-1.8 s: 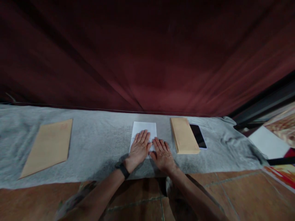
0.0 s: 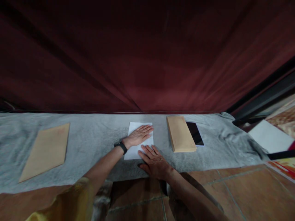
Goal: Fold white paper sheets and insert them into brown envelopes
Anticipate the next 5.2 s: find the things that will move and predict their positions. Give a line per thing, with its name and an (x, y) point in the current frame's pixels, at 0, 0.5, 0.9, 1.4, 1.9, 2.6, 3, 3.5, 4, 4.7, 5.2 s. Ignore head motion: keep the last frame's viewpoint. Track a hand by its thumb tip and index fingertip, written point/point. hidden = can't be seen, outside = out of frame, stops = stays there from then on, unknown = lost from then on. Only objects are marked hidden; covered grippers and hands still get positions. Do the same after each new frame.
white paper sheet: (140, 141) (140, 141) (140, 141) (140, 139) (139, 137) (140, 137) (140, 136) (140, 135) stops
left hand: (150, 136)/(153, 130) (138, 130)/(139, 123) (139, 158)/(142, 147) (128, 162)/(140, 151) (132, 154)/(137, 151) (129, 146)/(129, 149) (130, 142)/(128, 146) (129, 140)/(128, 142) (130, 137)/(129, 140) (128, 137)/(128, 141) (129, 134)/(129, 139)
right hand: (140, 167)/(139, 153) (140, 167)/(139, 153) (144, 164)/(141, 152) (149, 159)/(142, 152) (151, 156)/(144, 149) (152, 143)/(152, 145) (152, 139)/(152, 139) (152, 136)/(152, 137) stops

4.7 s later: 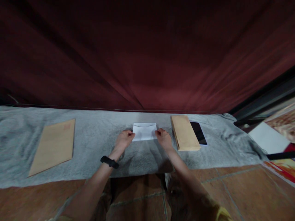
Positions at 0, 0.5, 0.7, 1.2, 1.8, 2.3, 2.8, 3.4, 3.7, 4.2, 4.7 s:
left hand: (134, 135)/(134, 139) (134, 132)/(134, 136) (135, 133)/(134, 137) (135, 134)/(134, 137) (135, 133)/(135, 135) (135, 132)/(134, 134) (135, 133)/(133, 132) (149, 142)/(149, 133) (149, 143)/(148, 132) (143, 139)/(141, 129) (138, 136)/(135, 128)
right hand: (157, 132)/(156, 134) (156, 132)/(156, 135) (156, 132)/(156, 134) (156, 132)/(157, 133) (156, 132)/(158, 131) (156, 132)/(159, 130) (157, 131)/(159, 130) (157, 131)/(159, 130) (151, 132)/(151, 129) (149, 136)/(150, 128) (156, 133)/(159, 126)

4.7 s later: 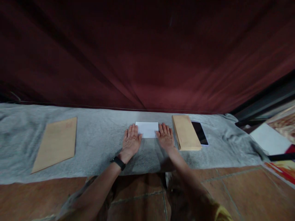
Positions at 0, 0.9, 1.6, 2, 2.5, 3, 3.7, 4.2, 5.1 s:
white paper sheet: (147, 130) (148, 132) (143, 128) (145, 138) stops
left hand: (140, 135)/(136, 126) (137, 135)/(137, 127) (140, 131)/(139, 129) (140, 135)/(139, 134) (143, 136)/(144, 129) (144, 140)/(144, 130) (140, 138)/(135, 128) (137, 137)/(132, 129) (144, 147)/(141, 134)
right hand: (158, 132)/(160, 125) (155, 128)/(154, 125) (151, 134)/(153, 133) (154, 134)/(156, 134) (153, 138)/(154, 141) (149, 132)/(147, 128) (148, 136)/(150, 128) (152, 137)/(155, 128) (155, 137)/(156, 129)

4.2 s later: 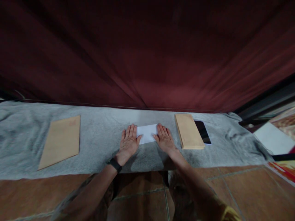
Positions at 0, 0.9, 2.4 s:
left hand: (140, 136)/(135, 127) (147, 145)/(144, 133) (148, 138)/(152, 127)
right hand: (154, 136)/(157, 126) (157, 135)/(159, 128) (159, 129)/(155, 131)

